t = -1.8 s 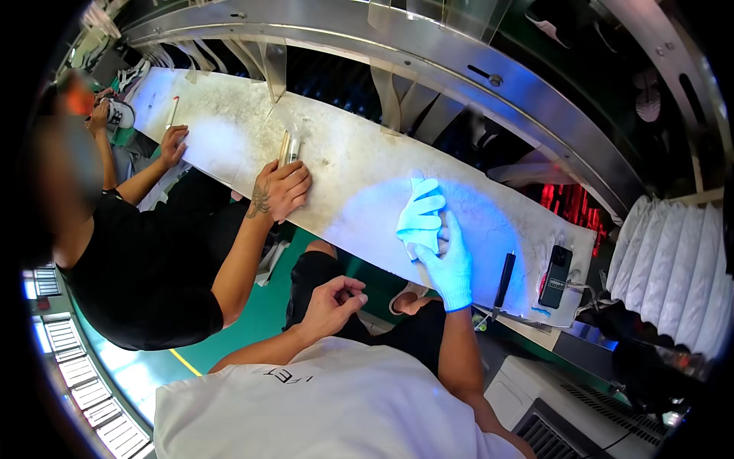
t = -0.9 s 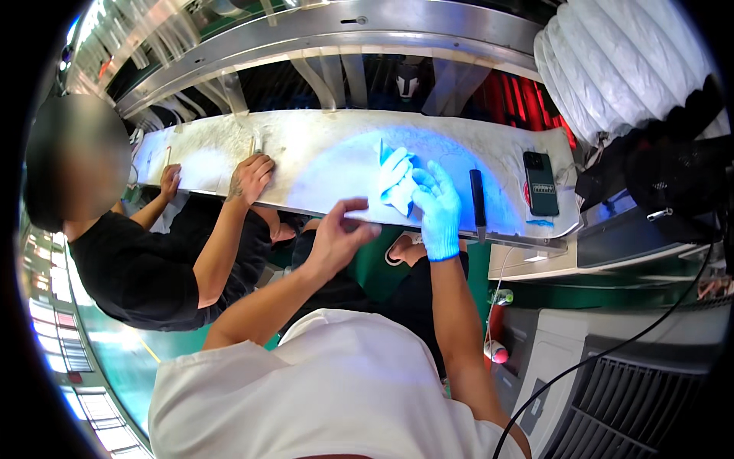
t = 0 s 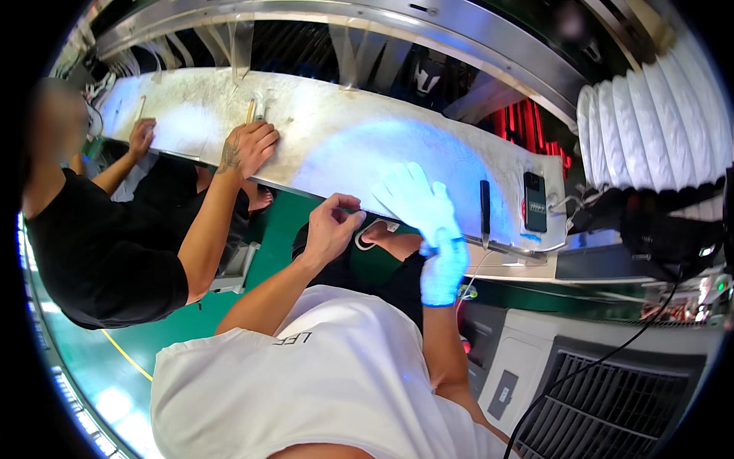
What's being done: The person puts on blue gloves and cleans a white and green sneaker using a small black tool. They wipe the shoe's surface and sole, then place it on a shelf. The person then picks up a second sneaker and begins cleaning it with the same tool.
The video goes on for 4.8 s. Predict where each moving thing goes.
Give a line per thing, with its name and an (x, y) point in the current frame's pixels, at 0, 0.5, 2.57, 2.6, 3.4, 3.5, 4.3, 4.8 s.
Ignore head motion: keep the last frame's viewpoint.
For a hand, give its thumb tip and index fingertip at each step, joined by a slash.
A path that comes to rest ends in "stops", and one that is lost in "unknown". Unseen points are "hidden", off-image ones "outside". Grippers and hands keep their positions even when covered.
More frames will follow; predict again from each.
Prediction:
blue knit glove: (417, 203) (410, 164) (401, 169) (404, 175) (426, 149) (425, 144) (426, 153) (423, 150)
left hand: (360, 215)/(355, 206) (359, 242)/(357, 235) (402, 197)/(405, 188) (404, 198)/(407, 189) (400, 177)/(407, 167) (398, 156)/(402, 143) (400, 160)/(402, 165) (415, 162)/(420, 162)
right hand: (441, 230)/(443, 217) (393, 212)/(405, 195) (421, 187)/(424, 173) (421, 186)/(423, 171) (456, 136)/(452, 135) (449, 131)/(445, 128) (417, 173)/(423, 168) (415, 159)/(430, 159)

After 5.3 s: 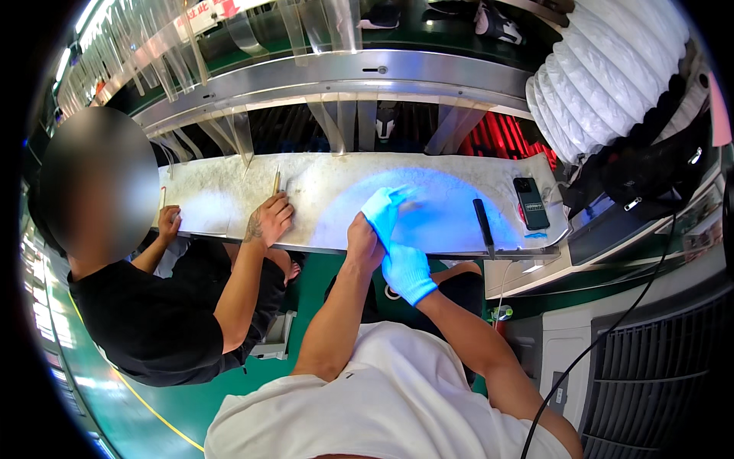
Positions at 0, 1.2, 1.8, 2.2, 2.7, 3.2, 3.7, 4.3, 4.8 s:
blue knit glove: (383, 209) (363, 210) (349, 212) (350, 214) (362, 209) (392, 203) (381, 212) (346, 206) (376, 219)
left hand: (381, 202)/(391, 191) (357, 194)/(375, 186) (342, 209)/(347, 194) (337, 208)/(349, 188) (363, 182)/(371, 156) (417, 198)/(407, 166) (403, 196)/(387, 156) (358, 194)/(369, 166) (391, 206)/(392, 188)
right hand: (386, 256)/(386, 247) (374, 236)/(366, 223) (371, 231)/(378, 226) (371, 247)/(381, 241) (382, 250)/(388, 243) (401, 222)/(407, 202) (389, 237)/(389, 225) (353, 245)/(350, 236) (401, 245)/(392, 216)

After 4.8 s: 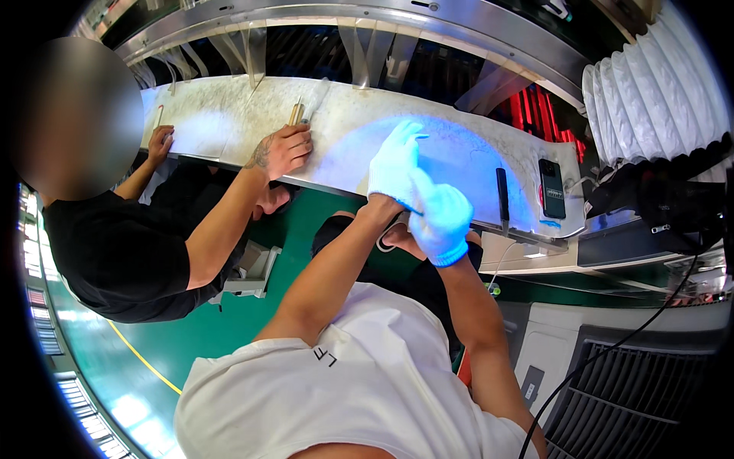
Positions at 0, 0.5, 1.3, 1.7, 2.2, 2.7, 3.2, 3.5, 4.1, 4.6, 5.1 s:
blue knit glove: (396, 164) (399, 159) (394, 168) (376, 181) (385, 190) (415, 358) (413, 367) (417, 350) (410, 342) (360, 197) (383, 199)
left hand: (415, 153)/(419, 134) (423, 133)/(430, 122) (419, 158)/(416, 112) (400, 179)/(393, 113) (318, 115)/(426, 90) (441, 407)/(445, 414) (438, 406)/(455, 407) (454, 381)/(479, 386) (473, 346)/(505, 388) (347, 147)/(386, 148) (392, 155)/(408, 157)
right hand: (418, 198)/(418, 165) (402, 202)/(396, 182) (406, 174)/(410, 155) (379, 212)/(392, 183) (362, 230)/(374, 195) (395, 302)/(377, 281) (397, 330)/(394, 324) (412, 293)/(396, 294) (346, 293)/(354, 293) (387, 242)/(401, 229) (399, 225)/(400, 214)

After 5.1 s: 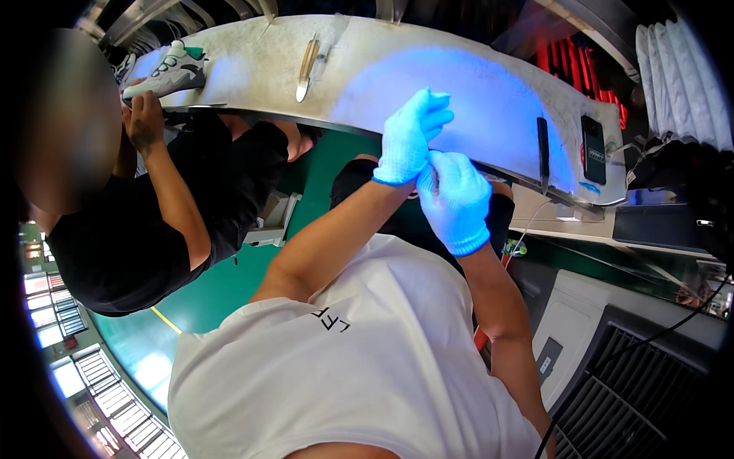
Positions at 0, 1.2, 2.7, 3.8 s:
blue knit glove: (409, 138) (429, 111) (394, 95) (397, 105)
left hand: (421, 88)/(439, 92) (451, 60)/(451, 54) (394, 76)/(429, 9) (391, 45)/(427, 47)
right hand: (428, 167)/(429, 155) (430, 146)/(424, 110) (389, 148)/(399, 118) (392, 179)/(403, 170)

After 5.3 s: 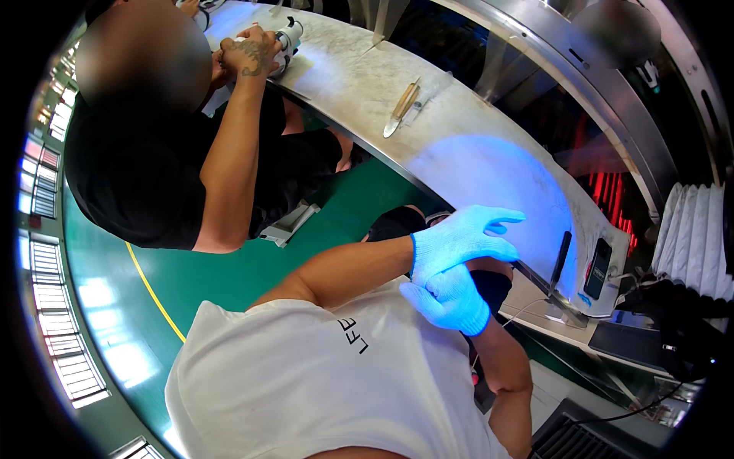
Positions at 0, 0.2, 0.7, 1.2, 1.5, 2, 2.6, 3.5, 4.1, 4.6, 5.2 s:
blue knit glove: (456, 239) (439, 226) (432, 278) (427, 310) (431, 255) (440, 286) (452, 287) (460, 280) (458, 197) (477, 228) (474, 233)
left hand: (504, 250)/(519, 219) (476, 225)/(492, 203) (475, 312)/(505, 231) (439, 336)/(478, 327) (465, 302)/(499, 243) (449, 305)/(456, 299) (473, 336)/(515, 264) (487, 326)/(522, 251) (473, 137)/(511, 161) (500, 170)/(535, 192) (509, 187)/(533, 218)
right hand: (403, 287)/(417, 290) (395, 279)/(402, 276) (445, 284)/(474, 235) (425, 321)/(428, 290) (471, 280)/(510, 239) (445, 300)/(451, 296) (464, 292)/(498, 245) (449, 260)/(494, 218) (469, 252)/(482, 229) (437, 265)/(438, 251) (417, 271)/(421, 266)

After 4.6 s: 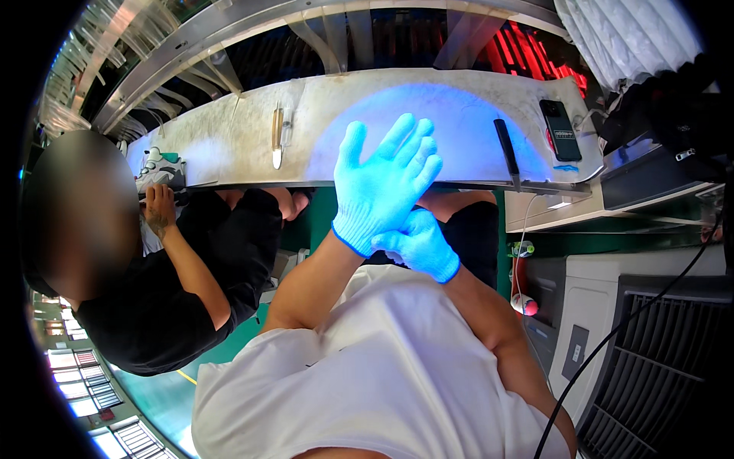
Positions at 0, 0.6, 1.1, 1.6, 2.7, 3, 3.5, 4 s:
blue knit glove: (378, 189) (387, 193) (376, 192) (403, 223) (363, 266) (367, 261) (368, 284) (380, 258)
left hand: (354, 129)/(407, 118) (380, 133)/(432, 140) (418, 164)/(409, 142) (459, 229)/(464, 194) (411, 266)/(394, 258) (411, 264)/(405, 212) (407, 320)/(454, 278) (449, 268)/(459, 190)
right hand: (371, 243)/(369, 230) (368, 258)/(372, 250) (365, 232)/(372, 244) (374, 280)/(385, 278) (401, 283)/(405, 262) (390, 287)/(387, 256) (395, 325)/(369, 282) (390, 266)/(400, 199)

